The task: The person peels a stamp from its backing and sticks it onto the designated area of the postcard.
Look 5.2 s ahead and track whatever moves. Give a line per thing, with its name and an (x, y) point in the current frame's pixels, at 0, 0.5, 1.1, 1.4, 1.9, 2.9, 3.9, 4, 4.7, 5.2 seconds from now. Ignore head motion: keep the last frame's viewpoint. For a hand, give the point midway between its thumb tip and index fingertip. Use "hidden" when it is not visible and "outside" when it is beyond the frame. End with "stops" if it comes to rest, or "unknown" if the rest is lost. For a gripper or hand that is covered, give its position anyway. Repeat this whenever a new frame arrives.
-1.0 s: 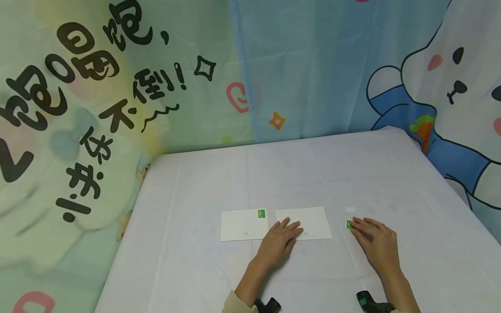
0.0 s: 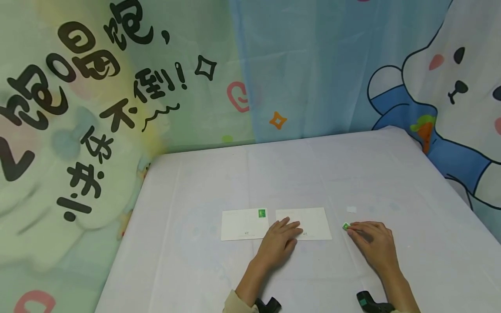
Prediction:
green postage stamp: (346, 227) (345, 229) (322, 230) (312, 230) stops
small white stamp backing paper: hidden (345, 229) (322, 230) (312, 230) stops
right hand: (355, 226) (357, 224) (334, 224) (326, 225) (320, 226) (319, 225) (319, 228) (319, 227) (320, 225) (320, 223)

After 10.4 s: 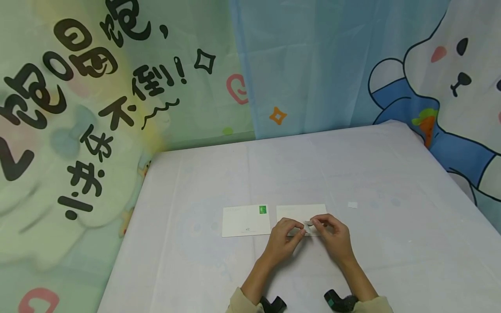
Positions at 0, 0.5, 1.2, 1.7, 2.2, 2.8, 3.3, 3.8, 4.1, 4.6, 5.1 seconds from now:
small white stamp backing paper: (310, 223) (313, 222) (340, 211) (362, 203) (364, 206) (368, 208) stops
right hand: (320, 218) (324, 215) (352, 203) (375, 196) (377, 202) (382, 204) (382, 204) (384, 203) (382, 202) (363, 203) (328, 217)

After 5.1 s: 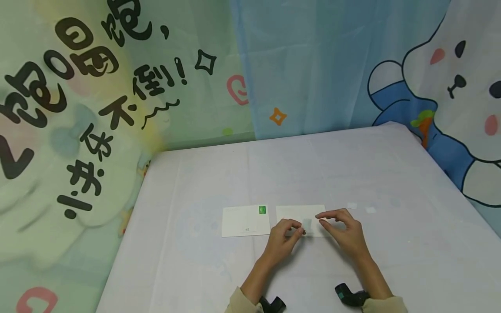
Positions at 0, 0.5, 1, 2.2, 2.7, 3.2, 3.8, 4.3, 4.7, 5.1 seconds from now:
green postage stamp: (306, 225) (305, 228) (306, 226) (301, 229) (301, 229) (302, 227) (303, 226) (313, 215) (321, 208) (320, 210)
left hand: (311, 225) (310, 228) (310, 225) (304, 220) (303, 220) (303, 220) (305, 219) (315, 209) (323, 201) (322, 204)
right hand: (328, 216) (319, 223) (320, 220) (314, 229) (313, 230) (315, 229) (317, 226) (326, 213) (335, 207) (334, 210)

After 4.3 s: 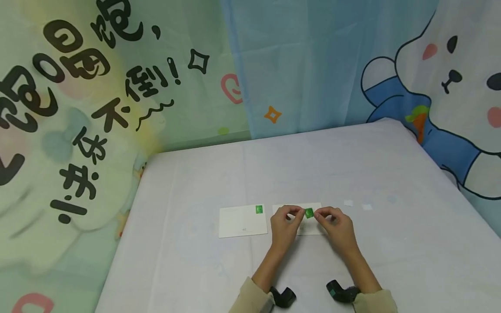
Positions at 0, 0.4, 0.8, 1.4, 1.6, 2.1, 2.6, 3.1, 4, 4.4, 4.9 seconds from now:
green postage stamp: (309, 213) (318, 206) stops
left hand: (311, 207) (319, 199) (318, 201) (319, 203) (319, 203) (319, 204) (319, 204) (318, 204) (317, 201) (317, 200) (309, 199)
right hand: (322, 211) (331, 205) (330, 207) (331, 210) (330, 210) (331, 210) (329, 207) stops

